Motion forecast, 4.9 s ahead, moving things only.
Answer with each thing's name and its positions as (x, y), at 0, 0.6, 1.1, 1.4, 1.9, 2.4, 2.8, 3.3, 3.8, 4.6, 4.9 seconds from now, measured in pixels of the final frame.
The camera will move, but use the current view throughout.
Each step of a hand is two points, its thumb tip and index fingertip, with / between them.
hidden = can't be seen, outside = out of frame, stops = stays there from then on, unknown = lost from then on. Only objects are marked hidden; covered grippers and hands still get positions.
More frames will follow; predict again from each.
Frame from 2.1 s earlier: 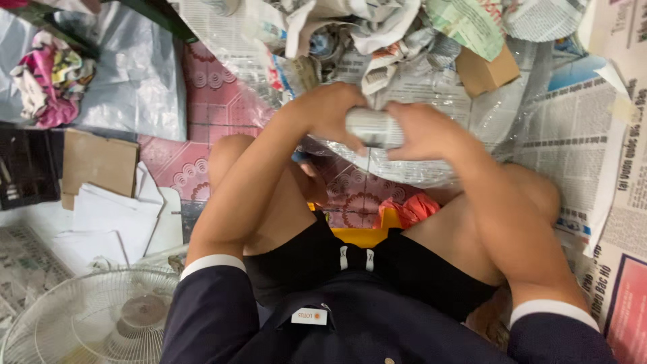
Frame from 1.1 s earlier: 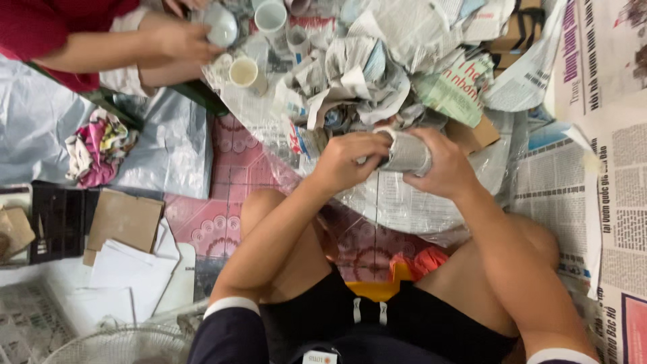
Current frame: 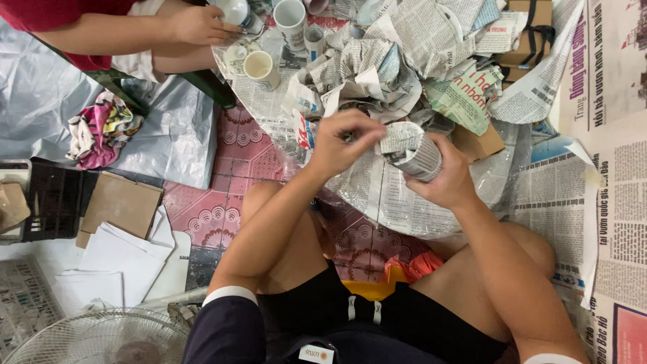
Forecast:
newspaper-wrapped cup: (412, 151) (410, 160) (424, 145) (420, 143) (381, 100) outside (330, 32) (325, 24) (333, 9) outside outside
left hand: (382, 136)/(381, 132) (381, 162)/(383, 154) (382, 135)/(376, 138) (416, 184)/(414, 132) (388, 137)/(370, 95) (293, 21)/outside (333, 50)/(317, 16) (331, 38)/(310, 0) (337, 29)/outside (426, 92)/(416, 85) (428, 64)/(439, 47)
right hand: (406, 177)/(422, 138) (413, 181)/(416, 140) (413, 168)/(432, 133) (395, 175)/(439, 130) (385, 185)/(407, 136) (366, 177)/(377, 139) (365, 183)/(370, 148) (375, 186)/(379, 155) (373, 181)/(376, 153) (376, 169)/(379, 149) (397, 158)/(403, 138)

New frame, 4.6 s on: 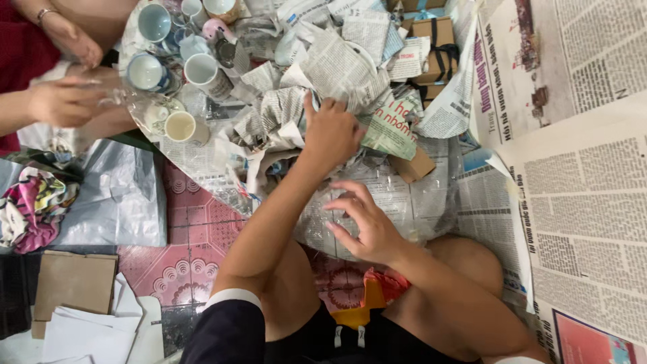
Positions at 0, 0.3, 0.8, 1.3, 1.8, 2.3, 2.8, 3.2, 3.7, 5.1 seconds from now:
newspaper sheet with blue headline: (366, 33) (366, 33) (371, 33) (375, 33) (378, 32) (380, 41) (375, 214) (344, 210) (373, 188) (360, 186)
left hand: (362, 131)/(351, 125) (355, 112)/(360, 96) (399, 160)/(413, 148) (397, 176)/(410, 160) (366, 206)/(381, 188) (372, 211)/(382, 192) (375, 220)/(376, 191) (348, 195)/(336, 195) (373, 219)/(374, 186) (323, 169)/(326, 168)
right hand: (329, 226)/(327, 208) (346, 212)/(347, 193) (432, 130)/(442, 114) (412, 97)/(412, 85) (391, 41)/(408, 12) (420, 34)/(421, 26) (390, 187)/(389, 176) (360, 238)/(377, 188) (390, 185)/(375, 165) (374, 185)/(427, 152)

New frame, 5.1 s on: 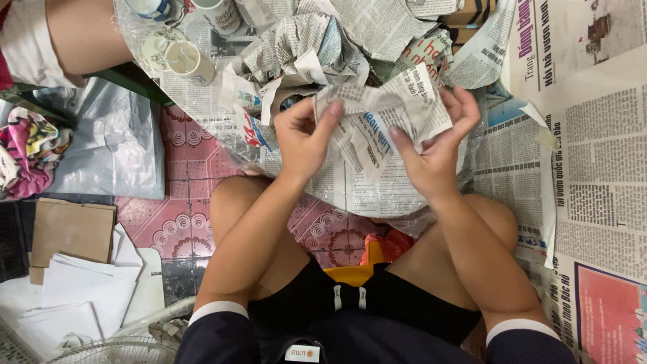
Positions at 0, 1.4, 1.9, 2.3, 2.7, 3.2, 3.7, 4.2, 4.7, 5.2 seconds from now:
newspaper sheet with blue headline: (382, 119) (384, 195) (364, 178) (355, 178) (341, 187) (343, 189) (351, 191) (344, 200) (353, 190) (348, 195)
small clear glass piece: (159, 49) (159, 49) (159, 49) (159, 49) (159, 49) (159, 49) (159, 49) (167, 60) (238, 152) (320, 144)
left hand: (338, 107)/(341, 106) (341, 184)/(328, 173) (324, 140)/(317, 126) (344, 182)/(329, 145) (348, 192)/(338, 148) (285, 138)/(283, 146) (191, 61)/(159, 43) (177, 58)/(151, 50) (241, 154)/(238, 139) (326, 151)/(315, 134)
right hand: (392, 130)/(455, 90) (403, 156)/(406, 135) (370, 148)/(375, 139) (363, 146)/(367, 138) (361, 156)/(368, 140) (334, 183)/(323, 161) (338, 211)/(317, 168) (337, 214)/(315, 168) (334, 172)/(323, 160) (327, 188)/(322, 159)

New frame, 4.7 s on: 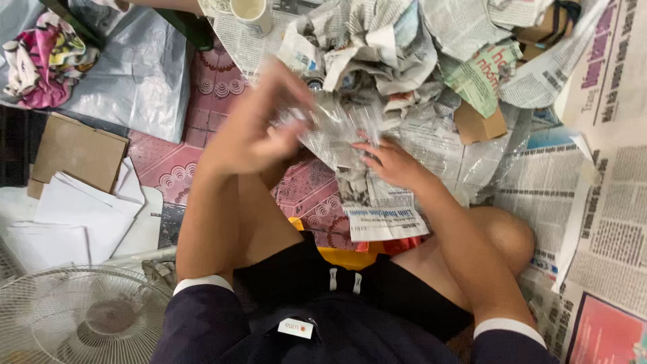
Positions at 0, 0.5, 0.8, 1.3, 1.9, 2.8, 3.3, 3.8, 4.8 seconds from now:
newspaper sheet with blue headline: (376, 182) (369, 186) (369, 193) (364, 192) (371, 189) (368, 177) (358, 173) (355, 177) (364, 169)
small clear glass piece: (300, 116) (357, 129) hidden hidden hidden hidden hidden hidden hidden
left hand: (302, 119)/(305, 103) (361, 137)/(355, 117) (348, 131)/(348, 112) (359, 123)/(354, 101) (363, 132)/(359, 105) (365, 137)/(369, 125) (367, 132)/(367, 121) (364, 138)/(371, 118) (362, 136)/(371, 115)
right hand: (363, 160)/(354, 145) (351, 174)/(352, 144) (354, 174)/(354, 146) (354, 174)/(351, 145) (356, 174)/(353, 148) (382, 147)/(386, 112) (385, 143)/(389, 128) (384, 145)/(383, 140) (385, 143)/(386, 119)

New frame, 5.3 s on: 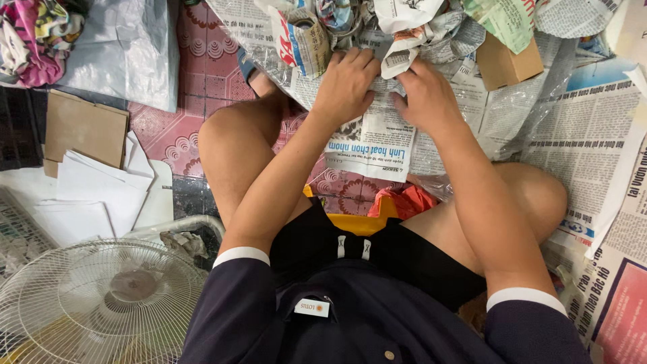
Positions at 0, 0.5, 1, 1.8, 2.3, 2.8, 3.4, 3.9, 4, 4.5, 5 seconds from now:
newspaper sheet with blue headline: (376, 131) (374, 131) (374, 130) (374, 134) (368, 131) (372, 130) (374, 125) (367, 125) (368, 124) (380, 115) (381, 99)
left hand: (371, 95)/(377, 67) (371, 95)/(370, 75) (365, 93)/(371, 74) (376, 98)/(376, 68) (359, 98)/(368, 84) (366, 111)/(370, 87) (361, 95)/(372, 83) (366, 110)/(366, 94) (364, 114)/(373, 85) (360, 104)/(370, 89) (362, 101)/(370, 80)
right hand: (395, 98)/(393, 72) (394, 96)/(392, 69) (396, 98)/(394, 71) (394, 103)/(392, 70) (392, 105)/(391, 85) (390, 123)/(392, 78) (389, 110)/(391, 90) (383, 120)/(383, 97) (379, 132)/(384, 103) (386, 117)/(387, 90) (386, 104)/(382, 81)

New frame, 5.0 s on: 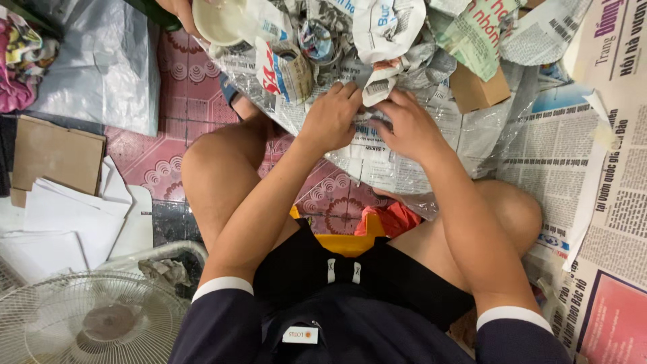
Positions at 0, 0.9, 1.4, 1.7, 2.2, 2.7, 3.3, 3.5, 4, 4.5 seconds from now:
newspaper sheet with blue headline: (369, 121) (363, 126) (368, 128) (369, 129) (364, 135) (365, 138) (362, 145) (358, 140) (364, 114) (388, 100)
left hand: (351, 123)/(358, 103) (348, 135)/(357, 118) (347, 124)/(360, 118) (354, 139)/(354, 128) (353, 146)/(356, 128) (351, 154)/(357, 127) (345, 157)/(354, 130) (345, 153)/(357, 129) (354, 137)/(360, 95) (348, 100)/(352, 89)
right hand: (374, 126)/(370, 104) (373, 140)/(369, 128) (369, 142)/(373, 116) (372, 146)/(366, 122) (371, 144)/(373, 132) (367, 147)/(371, 130) (369, 164)/(369, 137) (368, 160)/(364, 129) (389, 133)/(380, 104) (400, 121)/(394, 97)

